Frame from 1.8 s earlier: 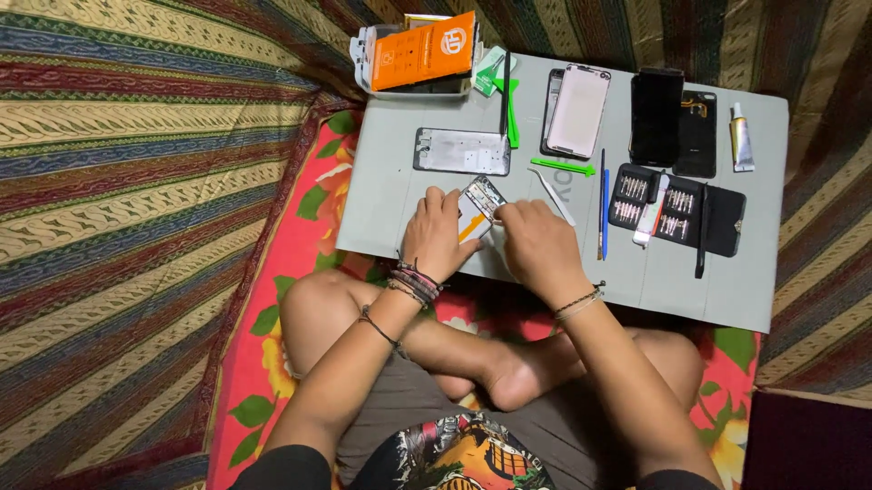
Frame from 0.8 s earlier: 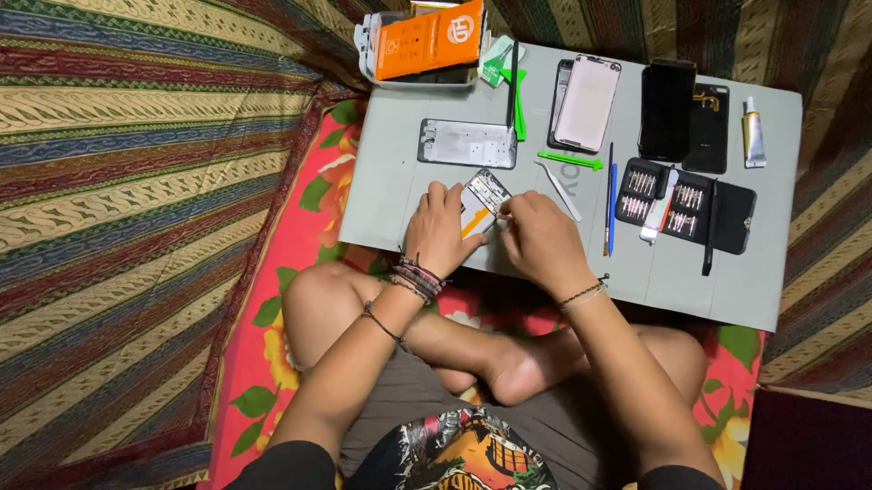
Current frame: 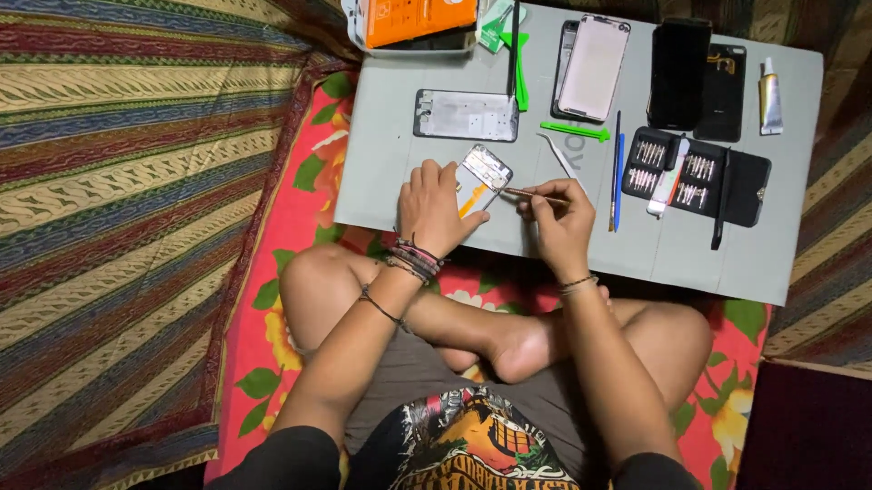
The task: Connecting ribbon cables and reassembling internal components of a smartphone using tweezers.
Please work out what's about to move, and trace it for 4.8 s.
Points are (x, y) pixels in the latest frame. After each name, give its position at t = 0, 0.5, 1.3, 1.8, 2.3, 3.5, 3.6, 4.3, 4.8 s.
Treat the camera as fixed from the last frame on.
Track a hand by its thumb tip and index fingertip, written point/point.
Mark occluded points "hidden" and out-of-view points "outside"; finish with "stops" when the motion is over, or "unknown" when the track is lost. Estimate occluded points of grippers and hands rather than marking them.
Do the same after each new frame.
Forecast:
left hand: (481, 218)/(452, 166) (484, 215)/(453, 163) (491, 207)/(468, 166) (490, 178)/(494, 175) (454, 113)/(456, 111) (489, 212)/(458, 164) (488, 213)/(459, 164) stops
right hand: (538, 200)/(538, 194) (540, 200)/(540, 193) (549, 195)/(551, 188) (554, 192)/(557, 188) (557, 193)/(562, 188) (549, 196)/(552, 192) stops

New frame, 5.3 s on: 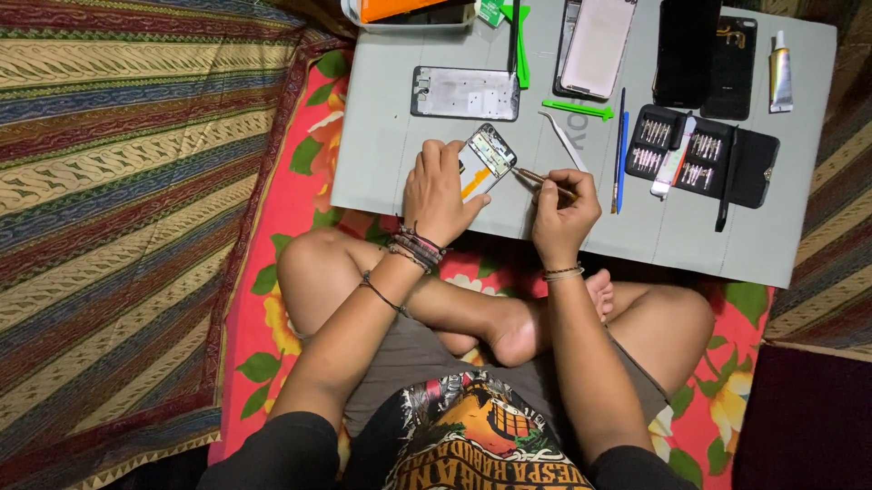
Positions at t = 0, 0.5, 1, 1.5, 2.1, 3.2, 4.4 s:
copper-colored precision screwdriver: (548, 184) (545, 185) (530, 174) (530, 173) (529, 171) (540, 174) (551, 180)
right hand: (553, 182)/(553, 178) (552, 177)/(548, 174) (534, 170)/(531, 162) (531, 172)/(533, 159) (529, 173)/(530, 166) (536, 177)/(533, 162) (556, 178)/(556, 173)

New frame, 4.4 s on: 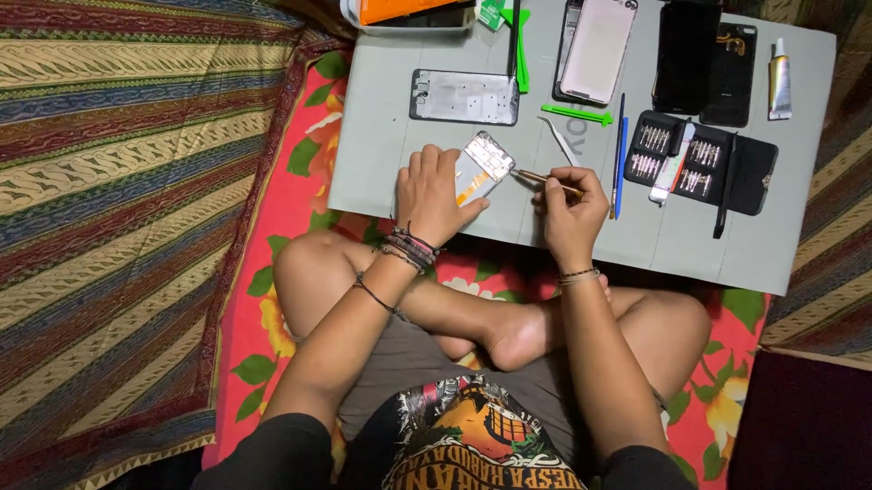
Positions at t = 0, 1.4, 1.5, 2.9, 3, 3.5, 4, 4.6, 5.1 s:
opened smartphone with orange ribbon cable: (469, 178) (467, 179) (467, 178) (468, 179) (468, 179) (467, 179) (472, 181) (529, 235) (547, 259)
copper-colored precision screwdriver: (549, 182) (552, 183) (552, 184) (558, 180) (561, 180) (558, 178) (574, 177) (624, 169) (650, 184)
left hand: (482, 203)/(456, 153) (485, 200)/(457, 145) (486, 196)/(461, 144) (478, 91)/(479, 87) (477, 114)/(469, 101) (473, 189)/(441, 147) (477, 192)/(455, 161) (516, 234)/(530, 206) (531, 260)/(552, 216)
right hand: (554, 181)/(554, 176) (558, 181)/(557, 175) (558, 181)/(558, 176) (568, 177)/(566, 174) (569, 177)/(568, 173) (588, 176)/(588, 172) (593, 171)/(588, 166) (591, 206)/(583, 182) (614, 233)/(600, 208)

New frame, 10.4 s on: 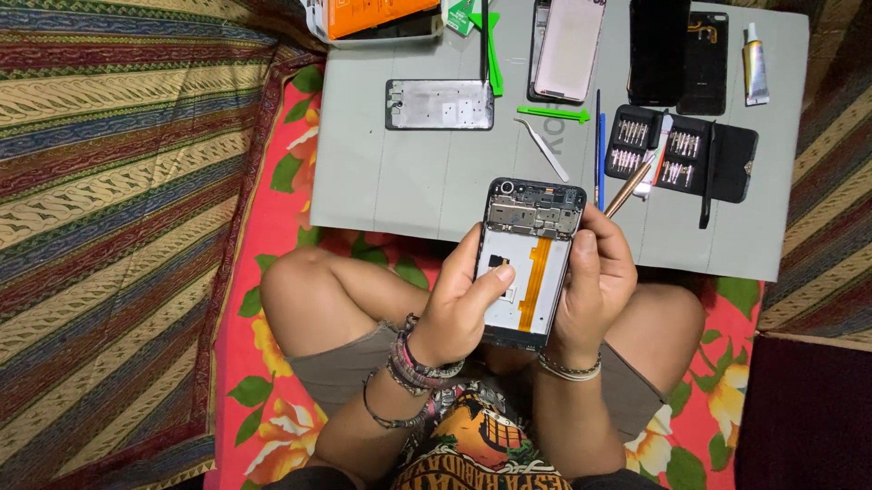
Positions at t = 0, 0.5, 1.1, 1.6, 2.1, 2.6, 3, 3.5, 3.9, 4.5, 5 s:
opened smartphone with orange ribbon cable: (527, 264) (526, 265) (525, 264) (490, 249) (461, 225) (475, 199) (461, 176) (466, 170) stops
copper-colored precision screwdriver: (624, 192) (622, 193) (618, 193) (590, 202) (596, 212) (593, 192) (534, 167) (524, 171) (504, 175) (502, 172) (520, 181)
left hand: (506, 268)/(521, 220) (503, 270)/(518, 224) (508, 266)/(506, 215) (510, 272)/(485, 188) (415, 214)/(504, 212) (507, 236)/(454, 149) (484, 204)/(446, 136) (490, 198)/(449, 134) (492, 196)/(454, 136) stops
right hand: (587, 237)/(581, 208) (586, 238)/(580, 208) (588, 236)/(580, 208) (562, 237)/(548, 208) (561, 239)/(546, 215) (541, 206)/(537, 188) (506, 195)/(498, 182) (524, 194)/(534, 159) (510, 195)/(511, 170) (507, 193)/(509, 168) (523, 199)/(526, 177)

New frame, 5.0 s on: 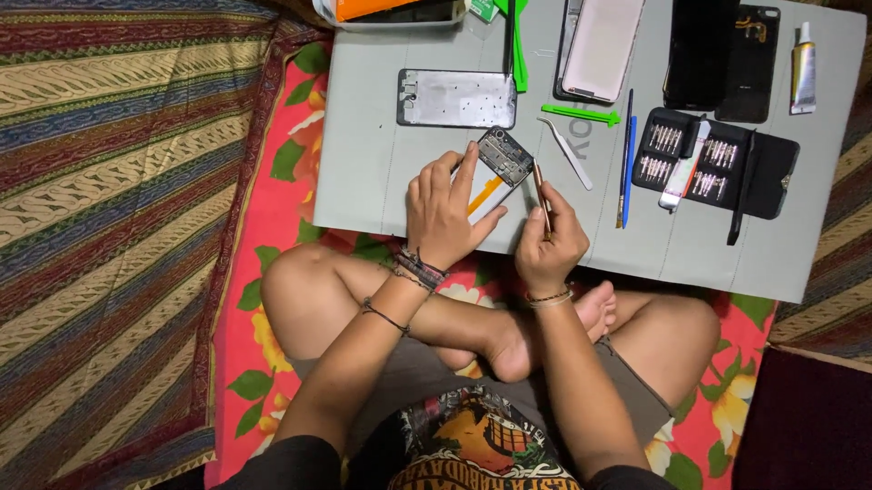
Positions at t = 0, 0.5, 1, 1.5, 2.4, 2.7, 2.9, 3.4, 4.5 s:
opened smartphone with orange ribbon cable: (484, 180) (485, 179) (483, 182) (482, 179) (456, 164) stops
copper-colored precision screwdriver: (542, 196) (547, 199) (530, 201) (534, 202) (520, 161) stops
left hand: (508, 204)/(475, 143) (508, 204)/(474, 144) (508, 206)/(474, 146) (504, 206)/(479, 149) (450, 190)/(467, 149) (545, 206)/(545, 190) (576, 213)/(567, 202) stops
right hand: (540, 210)/(545, 187) (544, 212)/(541, 193) (528, 221)/(519, 212) (526, 209)/(521, 200) (514, 205)/(524, 181) (545, 165)/(545, 160) (550, 154)/(552, 152) (548, 153)/(565, 146) (553, 150)/(569, 143)

